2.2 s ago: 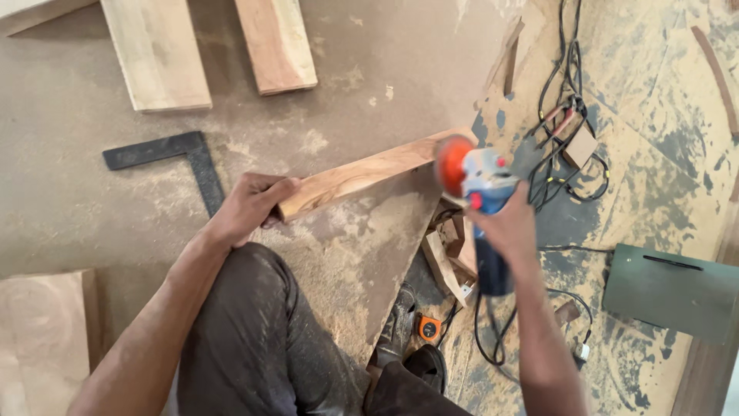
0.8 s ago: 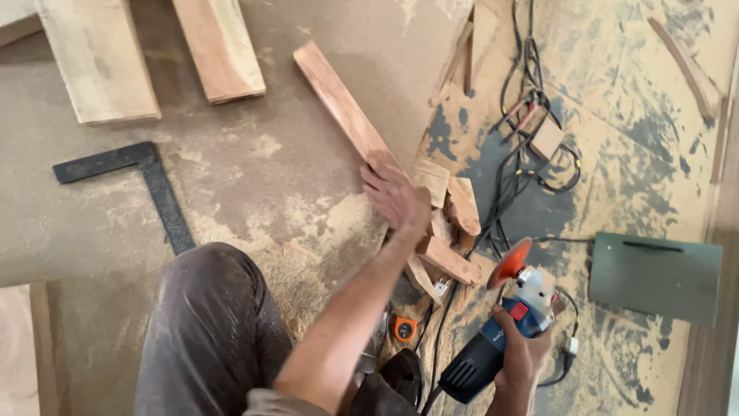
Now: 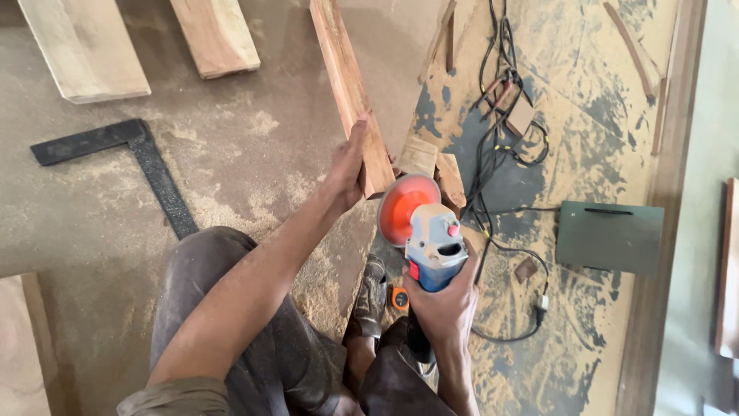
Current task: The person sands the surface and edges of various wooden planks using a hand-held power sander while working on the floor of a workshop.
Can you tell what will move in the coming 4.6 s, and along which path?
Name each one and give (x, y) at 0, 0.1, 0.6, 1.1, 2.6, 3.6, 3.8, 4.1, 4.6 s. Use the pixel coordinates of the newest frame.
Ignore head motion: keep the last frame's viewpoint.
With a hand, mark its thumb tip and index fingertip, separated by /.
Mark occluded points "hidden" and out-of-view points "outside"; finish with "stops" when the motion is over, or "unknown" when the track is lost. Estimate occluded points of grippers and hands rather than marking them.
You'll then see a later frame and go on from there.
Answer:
blue power sander with orange disc: (432, 254) (428, 254) (440, 259) (418, 254) (425, 250) (431, 254) (418, 247) (422, 241) (412, 244)
left hand: (363, 118)/(378, 142) (362, 116)/(378, 140) (357, 115)/(382, 140) (359, 112)/(386, 140) (355, 108)/(383, 133) (338, 116)/(370, 132) (336, 116)/(374, 134) (336, 117)/(374, 132) (342, 116)/(377, 131)
right hand: (407, 267)/(459, 237) (403, 266)/(454, 235) (412, 262)/(461, 249) (394, 265)/(446, 235) (400, 261)/(451, 234) (403, 266)/(458, 239) (391, 259)/(445, 230) (394, 253)/(449, 230) (384, 253)/(440, 222)

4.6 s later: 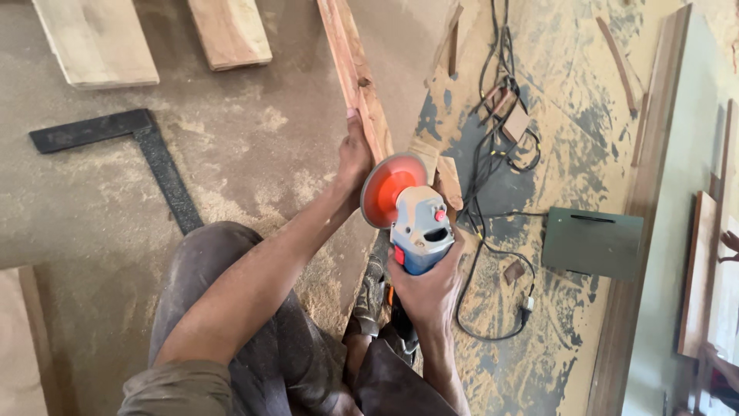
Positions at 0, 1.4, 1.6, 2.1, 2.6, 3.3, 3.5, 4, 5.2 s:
blue power sander with orange disc: (418, 240) (444, 254) (424, 242) (444, 255) (436, 248) (434, 240) (419, 238) (437, 241) (439, 238)
right hand: (391, 248)/(446, 219) (416, 259)/(467, 245) (401, 253)/(454, 227) (419, 260)/(461, 252) (409, 256)/(458, 239) (406, 246)/(452, 230) (392, 249)/(441, 224) (410, 249)/(459, 236) (411, 245)/(455, 234)

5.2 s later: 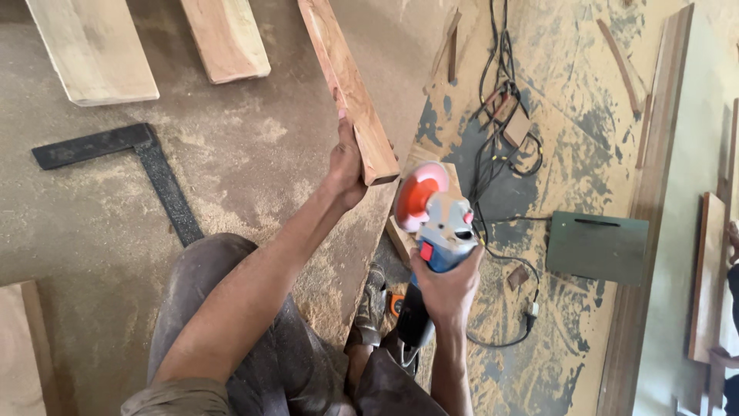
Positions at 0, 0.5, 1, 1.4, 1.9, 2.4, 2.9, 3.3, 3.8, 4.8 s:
narrow wooden plank: (349, 89) (350, 87) (338, 86) (340, 87) (343, 90) (342, 89) (339, 89) (335, 81) stops
blue power sander with orange disc: (441, 242) (442, 247) (426, 248) (415, 237) (423, 241) (426, 244) (417, 241) (422, 249) (422, 246) (412, 242)
left hand: (340, 114)/(379, 128) (350, 115)/(382, 126) (333, 119)/(365, 129) (334, 118)/(366, 127) (340, 120)/(367, 129) (337, 118)/(363, 127) stops
right hand: (413, 250)/(457, 237) (415, 255)/(459, 241) (402, 258)/(448, 235) (390, 248)/(444, 221) (396, 252)/(446, 228) (397, 252)/(446, 232) (392, 253)/(440, 228) (397, 258)/(444, 239) (395, 253)/(443, 232) (385, 251)/(436, 227)

